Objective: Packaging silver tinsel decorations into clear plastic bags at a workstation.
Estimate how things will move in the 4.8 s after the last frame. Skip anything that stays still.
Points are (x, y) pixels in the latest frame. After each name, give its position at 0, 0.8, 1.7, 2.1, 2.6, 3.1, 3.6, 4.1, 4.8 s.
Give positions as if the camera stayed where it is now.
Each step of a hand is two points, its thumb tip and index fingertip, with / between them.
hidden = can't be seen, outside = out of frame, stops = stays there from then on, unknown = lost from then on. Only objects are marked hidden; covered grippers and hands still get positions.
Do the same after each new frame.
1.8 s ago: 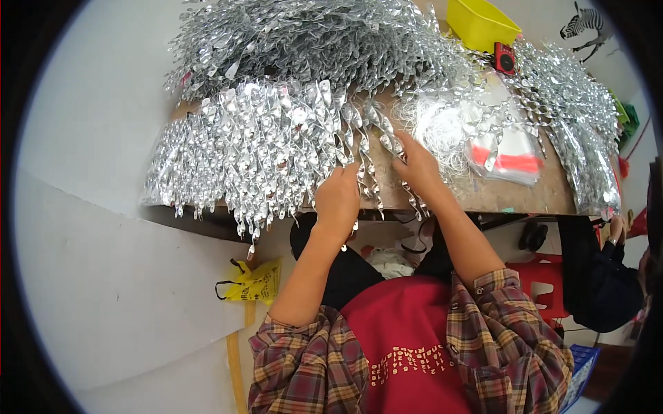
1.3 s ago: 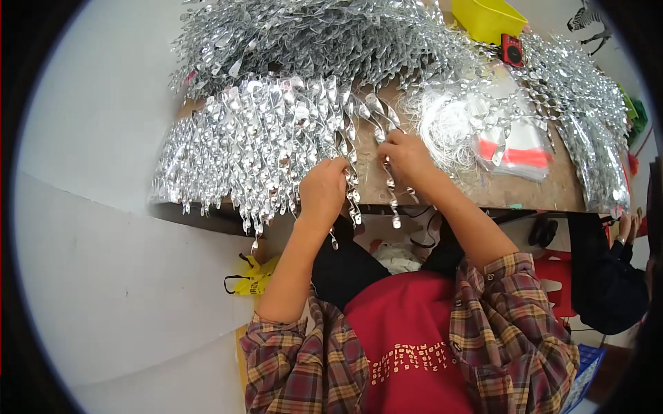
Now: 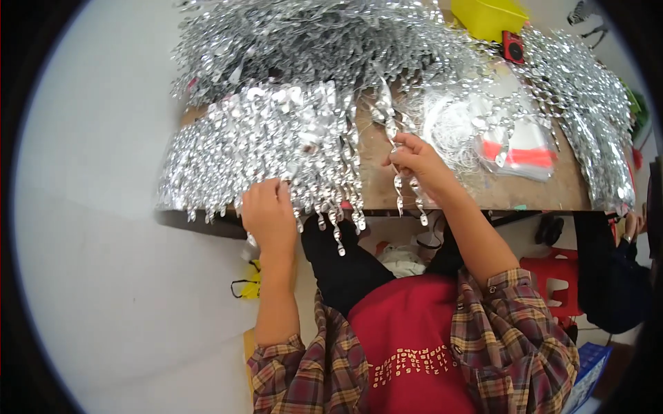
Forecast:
silver spiral tinsel strip: (393, 145) (411, 129) hidden hidden hidden hidden hidden hidden hidden
silver spiral tinsel strip: hidden hidden hidden hidden (314, 148) (354, 148) (368, 155) (402, 150) (396, 152)
left hand: (286, 184)/(280, 182) (323, 175)/(323, 162) (329, 165)/(328, 157) (316, 156)/(313, 149) (313, 160)/(307, 142) (367, 172)/(353, 155) (378, 178)/(367, 164) (406, 172)/(399, 161) (399, 175)/(393, 163)
right hand: (393, 155)/(389, 139) (402, 153)/(397, 139) (382, 171)/(384, 167) (401, 168)/(403, 168) (406, 167)/(405, 164) (392, 181)/(384, 157) (471, 181)/(470, 171) (465, 188)/(461, 177) (463, 182)/(459, 173)

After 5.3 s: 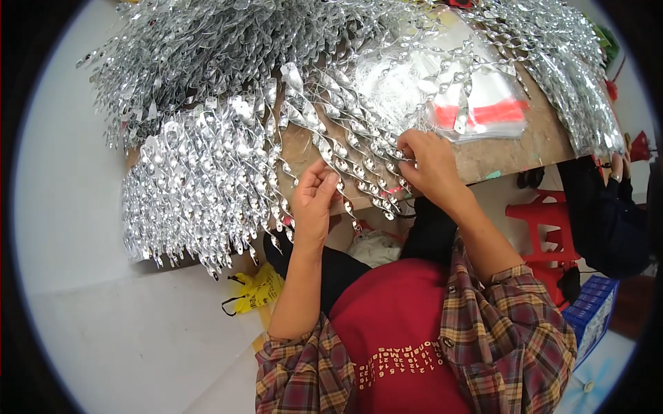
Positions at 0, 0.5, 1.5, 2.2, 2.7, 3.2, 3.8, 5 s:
silver spiral tinsel strip: (323, 147) (323, 148) (349, 125) hidden hidden hidden hidden hidden
silver spiral tinsel strip: hidden hidden hidden (298, 149) (363, 114) hidden hidden hidden
silver spiral tinsel strip: hidden hidden (257, 252) (257, 252) (257, 252) (255, 224) (276, 199) hidden
left hand: (332, 175)/(328, 159) (331, 173)/(328, 158) (272, 174)/(265, 172) (256, 147)/(256, 162) (278, 218)/(273, 221) (304, 261)/(304, 256) (352, 213)/(339, 193) (270, 249)/(276, 241)
right hand: (407, 162)/(406, 147) (386, 180)/(384, 158) (370, 158)/(361, 135) (314, 182)/(311, 171) (401, 151)/(399, 125) (289, 194)/(279, 194) (333, 189)/(330, 177) (280, 208)/(276, 176)

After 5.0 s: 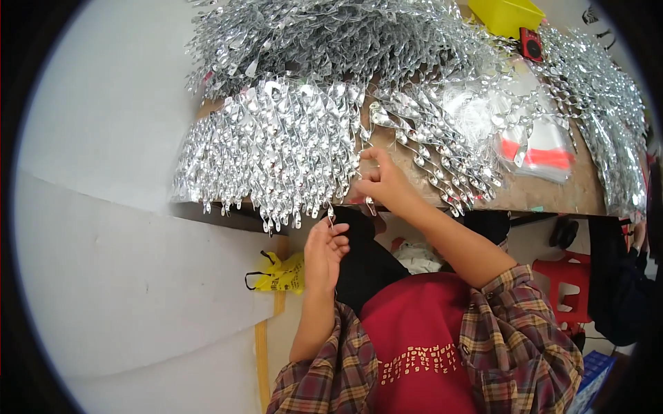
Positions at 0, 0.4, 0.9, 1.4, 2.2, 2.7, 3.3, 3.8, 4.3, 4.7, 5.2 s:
silver spiral tinsel strip: (334, 166) (348, 130) (458, 134) hidden hidden hidden hidden hidden hidden hidden hidden
silver spiral tinsel strip: hidden hidden hidden (342, 157) (433, 110) (444, 130) hidden hidden hidden hidden hidden
silver spiral tinsel strip: hidden hidden hidden hidden hidden hidden (318, 141) (362, 119) (398, 134) (404, 137) hidden
left hand: (334, 223)/(340, 218) (367, 218)/(363, 209) (334, 206)/(324, 197) (337, 212)/(325, 201) (314, 192)/(301, 180) (297, 189)/(292, 176) (309, 184)/(303, 179) (370, 177)/(358, 163) (389, 173)/(382, 157) (358, 164)/(353, 155) (360, 190)/(349, 174)
right hand: (358, 186)/(360, 160) (374, 179)/(372, 159) (468, 167)/(469, 141) (358, 191)/(354, 175) (452, 177)/(450, 146) (438, 164)/(433, 149) (337, 171)/(331, 170) (366, 146)/(373, 134) (400, 144)/(406, 133) (421, 162)/(426, 145) (411, 158)/(411, 150)

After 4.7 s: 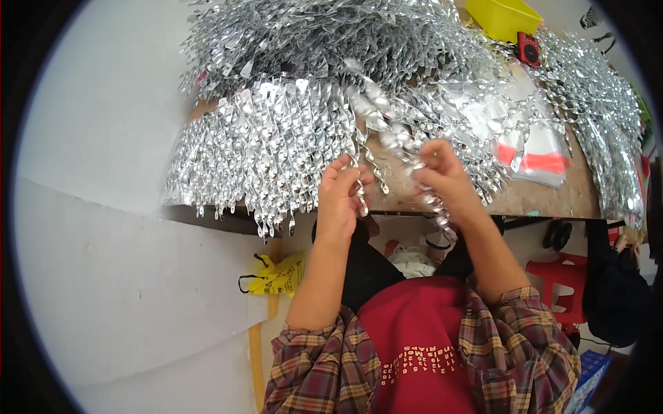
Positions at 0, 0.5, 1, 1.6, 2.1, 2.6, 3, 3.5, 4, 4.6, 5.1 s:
bunch of silver spiral tinsel strips: (443, 137) (443, 137) (443, 137) (443, 137) (443, 137) (443, 137) (443, 137) (443, 137) (429, 148) (413, 150) (418, 159)
few silver spiral tinsel strips: hidden hidden (360, 143) (340, 150) (423, 113) (432, 120) (443, 118) hidden hidden hidden hidden
left hand: (355, 169)/(349, 160) (356, 196)/(345, 180) (303, 208)/(294, 211) (328, 201)/(323, 207) (327, 169)/(320, 149) (322, 158)/(321, 145) (304, 137)/(302, 123) (432, 194)/(416, 164) (423, 167)/(401, 143) (407, 174)/(381, 146) (405, 168)/(393, 145)
right hand: (419, 168)/(424, 151) (408, 164)/(408, 155) (370, 164)/(369, 171) (334, 165)/(340, 155) (435, 151)/(434, 131) (459, 170)/(456, 153) (462, 157)/(465, 135) (476, 137)/(485, 120) (430, 178)/(440, 155) (416, 192)/(421, 160) (423, 197)/(424, 165)

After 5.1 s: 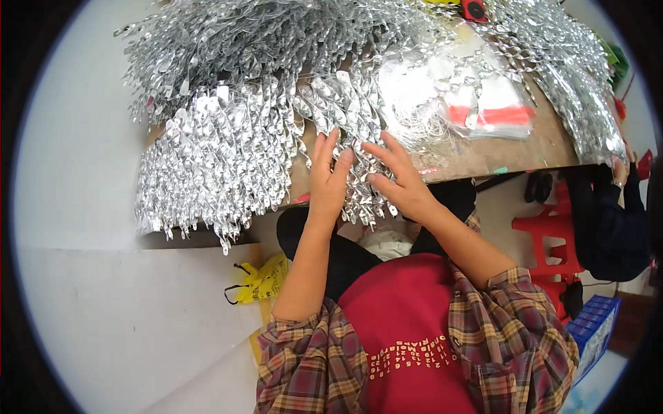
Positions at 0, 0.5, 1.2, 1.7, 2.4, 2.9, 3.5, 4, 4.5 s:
bunch of silver spiral tinsel strips: (352, 140) (355, 141) (362, 136) (361, 142) (363, 155) (374, 150) stops
clear plastic bag: hidden hidden hidden hidden hidden (494, 109) (486, 100) (503, 86) (478, 149)
left hand: (348, 151)/(334, 131) (343, 148)/(331, 130) (307, 133)/(294, 112) (320, 134)/(304, 121) (353, 152)/(337, 130) (345, 160)/(332, 136) (331, 165)/(318, 144) (330, 169)/(320, 147) (457, 199)/(453, 183)
right hand: (372, 177)/(368, 144) (363, 185)/(359, 149) (354, 169)/(346, 147) (351, 173)/(343, 143) (366, 177)/(365, 139) (487, 110)/(489, 98) (502, 94)/(503, 92) (545, 70)/(545, 70) (466, 169)/(468, 169)

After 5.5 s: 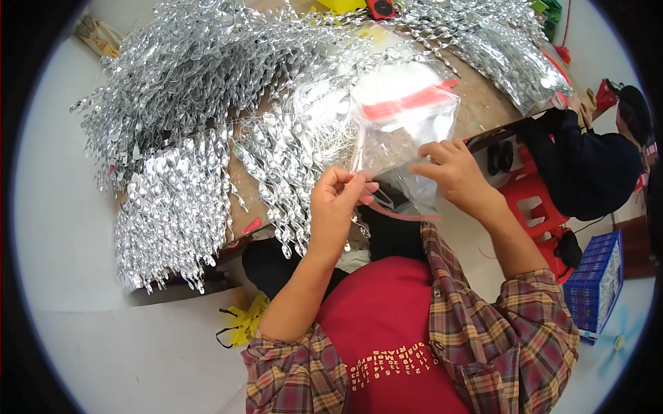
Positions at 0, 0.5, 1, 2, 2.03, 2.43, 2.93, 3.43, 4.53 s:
clear plastic bag: (404, 155) (410, 164) (374, 156) (399, 252) (398, 252) (379, 268) (357, 262) (363, 257) (346, 244)
left hand: (361, 175)/(361, 181) (355, 197)/(339, 159) (308, 144)/(302, 142) (352, 274)/(350, 268) (344, 274)/(342, 270) (310, 287)/(306, 284) (276, 265)/(275, 263) (291, 273)/(288, 269) (265, 228)/(266, 227)
right hand: (437, 174)/(426, 170) (389, 203)/(379, 197) (426, 120)/(436, 106) (409, 223)/(409, 220) (402, 223)/(401, 221) (380, 241)/(373, 240) (345, 217)/(342, 219) (359, 228)/(357, 229) (339, 192)/(335, 194)

